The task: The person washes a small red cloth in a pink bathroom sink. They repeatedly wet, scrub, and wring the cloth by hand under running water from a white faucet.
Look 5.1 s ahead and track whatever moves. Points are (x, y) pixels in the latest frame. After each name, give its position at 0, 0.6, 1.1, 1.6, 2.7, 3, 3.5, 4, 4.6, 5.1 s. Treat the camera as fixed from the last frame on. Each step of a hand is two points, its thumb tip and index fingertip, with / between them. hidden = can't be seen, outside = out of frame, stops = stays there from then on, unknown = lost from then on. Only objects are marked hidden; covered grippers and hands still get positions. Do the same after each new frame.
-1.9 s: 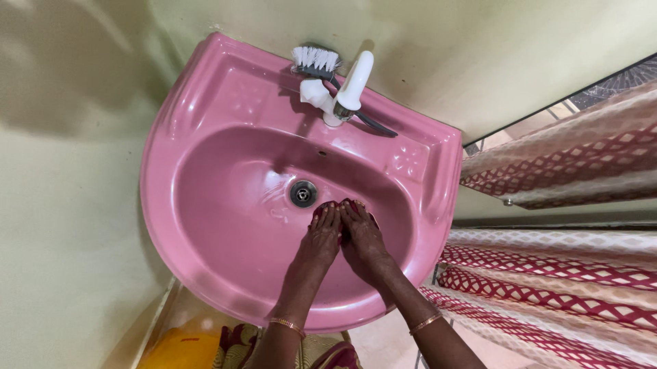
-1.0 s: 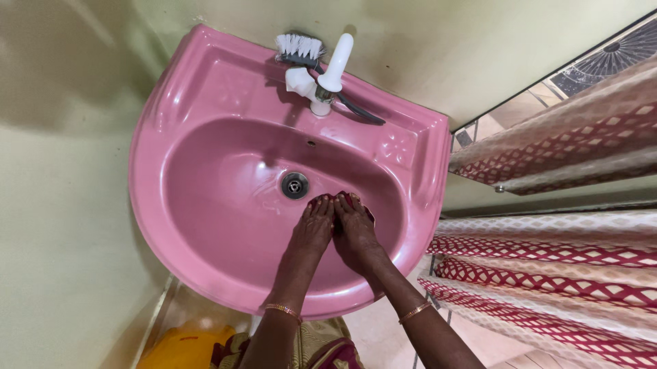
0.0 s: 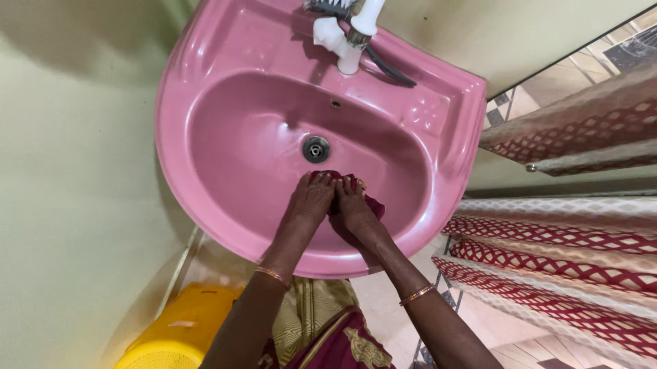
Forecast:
small dark red cloth: (343, 191) (320, 203) (314, 197) (298, 191) (260, 138) (270, 151) (272, 140) (279, 146) (260, 139) (258, 140)
left hand: (325, 202)/(331, 182) (301, 218)/(301, 191) (294, 218)/(296, 189) (279, 203)/(281, 178) (254, 158)/(261, 135) (264, 181)/(266, 156) (267, 166)/(273, 142) (273, 164)/(278, 141) (249, 167)/(251, 137) (255, 166)/(250, 139)
right hand: (333, 211)/(337, 184) (300, 220)/(303, 191) (296, 224)/(300, 188) (281, 212)/(281, 178) (273, 161)/(273, 140) (287, 166)/(277, 147) (274, 171)/(273, 138) (272, 155)/(282, 139) (263, 140)/(273, 128) (261, 165)/(259, 131)

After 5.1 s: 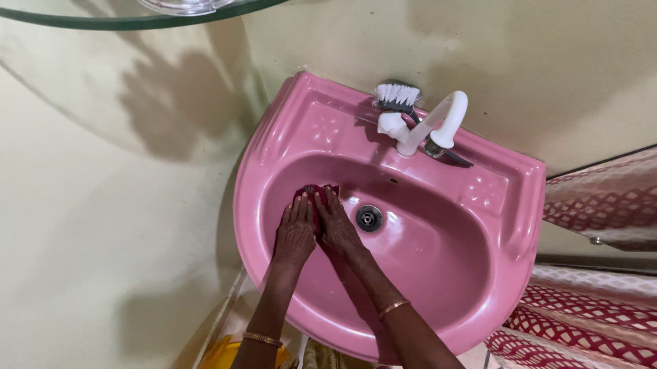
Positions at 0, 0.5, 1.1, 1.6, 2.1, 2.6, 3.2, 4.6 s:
small dark red cloth: (315, 202) (319, 216) (325, 227) (327, 240) (334, 270) (346, 286) (358, 290) (369, 260)
left hand: (310, 226)/(307, 200) (309, 235)/(309, 213) (317, 233)/(319, 217) (318, 243)/(319, 240) (327, 272)/(326, 258) (339, 289)/(334, 277) (353, 292)/(350, 285) (377, 290)/(362, 261)
right hand: (317, 226)/(317, 194) (314, 244)/(315, 210) (330, 250)/(319, 223) (332, 266)/(325, 248) (337, 288)/(331, 273) (354, 301)/(342, 281) (366, 307)/(361, 291) (379, 292)/(367, 254)

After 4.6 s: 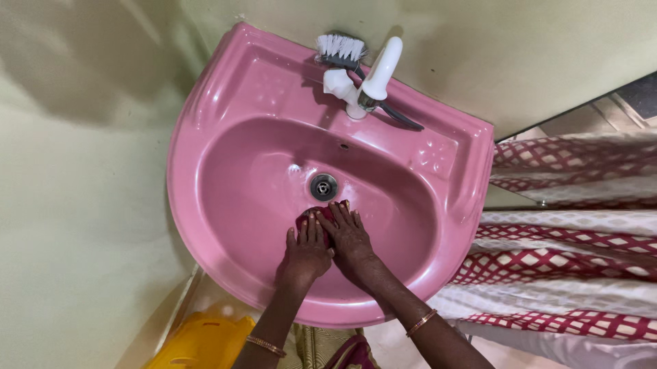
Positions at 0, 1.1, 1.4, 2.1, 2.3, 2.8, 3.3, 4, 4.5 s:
small dark red cloth: (323, 219) (349, 213) (360, 219) (326, 242) (317, 238) (317, 229) (319, 230) (340, 214) (351, 211)
left hand: (332, 249)/(318, 222) (349, 241)/(345, 215) (350, 242)/(352, 221) (296, 259)/(301, 247) (295, 245)/(301, 236) (294, 241)/(311, 221) (299, 245)/(313, 222) (318, 240)/(333, 215) (337, 238)/(345, 210)
right hand: (330, 250)/(318, 212) (354, 237)/(347, 204) (358, 242)/(358, 215) (307, 257)/(308, 233) (300, 248)/(308, 222) (303, 246)/(316, 222) (304, 245)/(317, 220) (325, 235)/(338, 206) (342, 232)/(352, 203)

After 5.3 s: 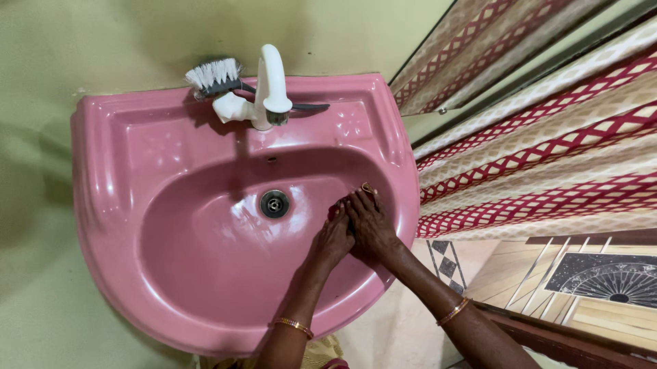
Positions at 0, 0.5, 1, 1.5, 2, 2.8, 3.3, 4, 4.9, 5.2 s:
small dark red cloth: (351, 208) (363, 219) (354, 241) (297, 261) (281, 246) (284, 173) (243, 165) (278, 162) (182, 153) (162, 171)
left hand: (346, 232)/(345, 212) (349, 237)/(354, 235) (345, 255)/(344, 251) (298, 291)/(272, 253) (273, 287)/(246, 250) (230, 224)/(219, 189) (207, 217)/(209, 177) (192, 231)/(194, 182) (165, 208)/(143, 172) (156, 214)/(105, 185)
right hand: (348, 240)/(348, 202) (354, 247)/(359, 218) (345, 259)/(353, 239) (301, 273)/(291, 251) (278, 285)/(265, 241) (281, 184)/(290, 158) (242, 193)/(225, 157) (271, 179)/(275, 146) (152, 166)/(151, 139) (169, 200)/(137, 174)

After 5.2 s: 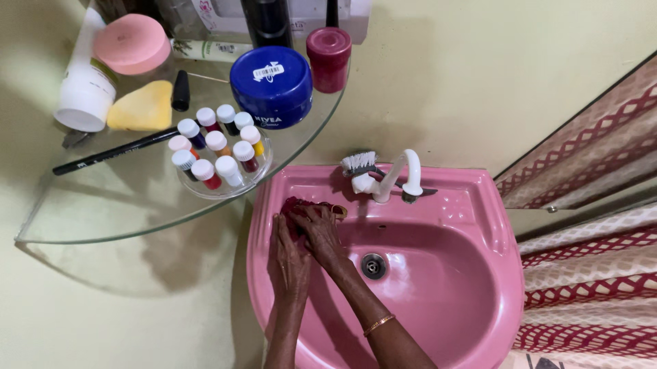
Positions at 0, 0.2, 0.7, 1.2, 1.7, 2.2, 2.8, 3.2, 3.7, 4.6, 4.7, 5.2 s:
small dark red cloth: (307, 213) (318, 222) (378, 223) (426, 217) (420, 211) (417, 218) (421, 198) (446, 194) (451, 215) (356, 212) (352, 212) (325, 209)
left hand: (303, 243)/(282, 217) (296, 235)/(288, 212) (329, 234)/(319, 212) (344, 233)/(332, 208) (391, 241)/(381, 219) (406, 216)/(413, 218) (389, 225)/(386, 205) (388, 225)/(386, 208) (373, 234)/(381, 206) (328, 240)/(335, 212) (328, 241)/(332, 213) (312, 244)/(307, 223)
right hand: (305, 235)/(292, 213) (312, 252)/(299, 233) (382, 241)/(371, 230) (433, 213)/(432, 198) (427, 225)/(417, 202) (412, 226)/(422, 213) (408, 210)/(410, 197) (440, 200)/(442, 192) (446, 224)/(450, 210) (344, 229)/(345, 209) (344, 228)/(340, 212) (322, 224)/(317, 207)

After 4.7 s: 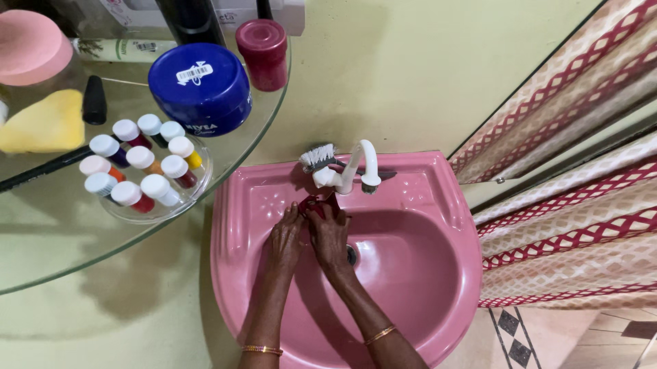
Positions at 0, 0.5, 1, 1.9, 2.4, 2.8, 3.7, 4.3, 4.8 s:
small dark red cloth: (320, 208) (292, 209) (276, 193) (230, 230) (228, 204) (265, 188) (362, 203) (388, 191) (416, 186)
left hand: (300, 240)/(301, 211) (283, 245)/(275, 225) (266, 249)/(258, 223) (218, 267)/(198, 253) (233, 261)/(214, 243) (255, 252)/(225, 238) (325, 225)/(314, 200) (364, 228)/(359, 206) (359, 221)/(353, 200)
right hand: (314, 226)/(309, 209) (291, 224)/(284, 207) (268, 203)/(265, 186) (227, 260)/(220, 244) (221, 219)/(214, 208) (255, 200)/(257, 180) (355, 208)/(361, 194) (376, 202)/(378, 189) (406, 195)/(411, 178)

